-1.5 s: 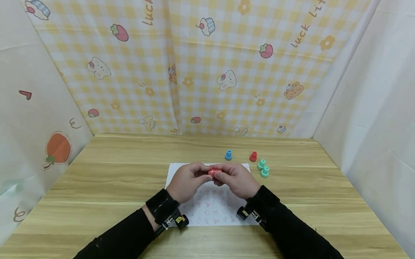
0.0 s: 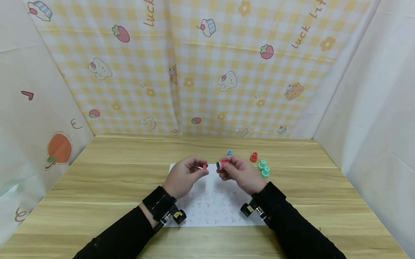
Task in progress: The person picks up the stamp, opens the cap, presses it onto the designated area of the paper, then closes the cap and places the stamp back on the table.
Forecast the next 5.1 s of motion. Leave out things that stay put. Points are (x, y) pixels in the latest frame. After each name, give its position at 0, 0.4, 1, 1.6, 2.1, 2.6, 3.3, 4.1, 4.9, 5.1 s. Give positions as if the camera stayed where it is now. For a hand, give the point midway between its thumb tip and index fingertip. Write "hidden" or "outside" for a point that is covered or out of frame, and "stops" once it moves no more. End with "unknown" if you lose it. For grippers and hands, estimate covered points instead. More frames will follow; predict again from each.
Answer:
red stamp: (222, 165) (226, 165) (234, 164) (236, 171) (236, 175) (234, 176) (231, 177) (230, 177) (241, 163) (241, 163)
right hand: (219, 166) (223, 165) (231, 165) (231, 173) (229, 177) (228, 179) (227, 180) (226, 180) (239, 163) (240, 162)

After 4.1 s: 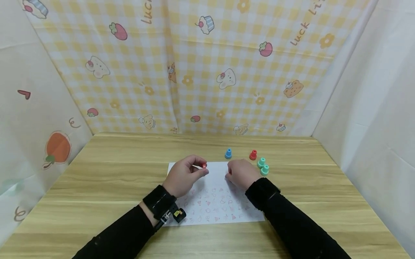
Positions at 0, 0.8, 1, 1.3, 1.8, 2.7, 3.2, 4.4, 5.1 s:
red stamp: (230, 176) (240, 162) (240, 161) (237, 160) (222, 168) (220, 172) stops
red stamp cap: (204, 165) (206, 168) (207, 168) (207, 167) (212, 170) (213, 171) (214, 172) stops
left hand: (205, 169) (207, 170) (207, 170) (208, 170) (213, 173) (214, 174) (214, 175) stops
right hand: (226, 178) (238, 162) (239, 160) (235, 162) (221, 171) (217, 175) (218, 175) (219, 179) (219, 178)

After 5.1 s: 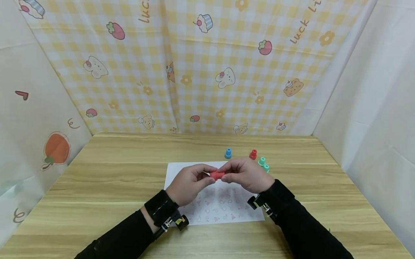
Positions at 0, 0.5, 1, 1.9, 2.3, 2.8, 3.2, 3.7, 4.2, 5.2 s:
red stamp: (219, 175) (222, 165) (241, 148) (244, 153) stops
red stamp cap: (213, 175) (217, 166) (239, 151) (244, 157) stops
blue stamp: (228, 153) (228, 153) (228, 153) (228, 153) (228, 153) (228, 153) (228, 153) (228, 153) (228, 153) (218, 157)
blue stamp cap: (228, 157) (228, 157) (228, 157) (228, 157) (228, 157) (228, 157) (228, 157) (228, 157) (228, 157) (214, 160)
left hand: (215, 177) (212, 172) (208, 175) (200, 175) stops
right hand: (218, 178) (222, 166) (240, 148) (242, 151) (243, 152) (242, 152) (243, 152) (240, 151) (229, 150) (216, 159)

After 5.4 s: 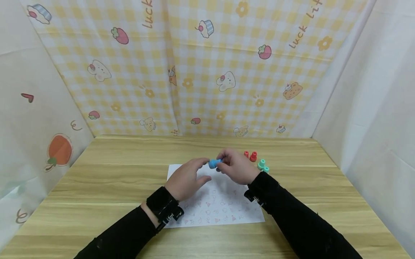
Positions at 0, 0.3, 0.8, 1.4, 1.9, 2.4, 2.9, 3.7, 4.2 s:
blue stamp: (216, 163) (214, 168) (216, 171) (216, 172) (216, 172) (215, 172) (216, 171) (220, 169) (227, 166)
blue stamp cap: (211, 165) (209, 170) (210, 172) (211, 173) (210, 173) (210, 173) (209, 173) (205, 169) (204, 167)
left hand: (208, 170) (210, 172) (211, 174) (212, 175) (211, 178) (210, 178) (210, 177) (206, 169) (205, 169)
right hand: (214, 165) (213, 169) (209, 173) (209, 174) (208, 173) (208, 173) (208, 172) (217, 169) (226, 165)

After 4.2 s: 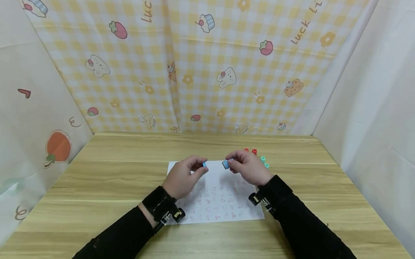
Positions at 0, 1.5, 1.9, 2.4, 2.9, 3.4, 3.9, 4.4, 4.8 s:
blue stamp: (227, 164) (233, 178) (233, 178) (233, 178) (233, 178) (234, 177) (237, 164) (229, 166) (222, 173)
blue stamp cap: (204, 165) (204, 165) (205, 165) (205, 166) (206, 166) (205, 166) (206, 166) (210, 169) (212, 173)
left hand: (205, 166) (206, 167) (206, 167) (206, 168) (207, 168) (206, 168) (207, 169) (211, 172) (213, 176)
right hand: (226, 162) (229, 180) (229, 182) (229, 183) (229, 184) (230, 181) (235, 165) (228, 168) (221, 175)

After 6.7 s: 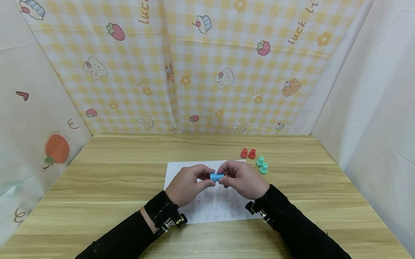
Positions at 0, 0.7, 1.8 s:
blue stamp: (219, 177) (229, 158) (235, 152)
blue stamp cap: (212, 177) (224, 160) (234, 155)
left hand: (214, 180) (209, 177) (200, 181)
right hand: (216, 180) (224, 161) (233, 150)

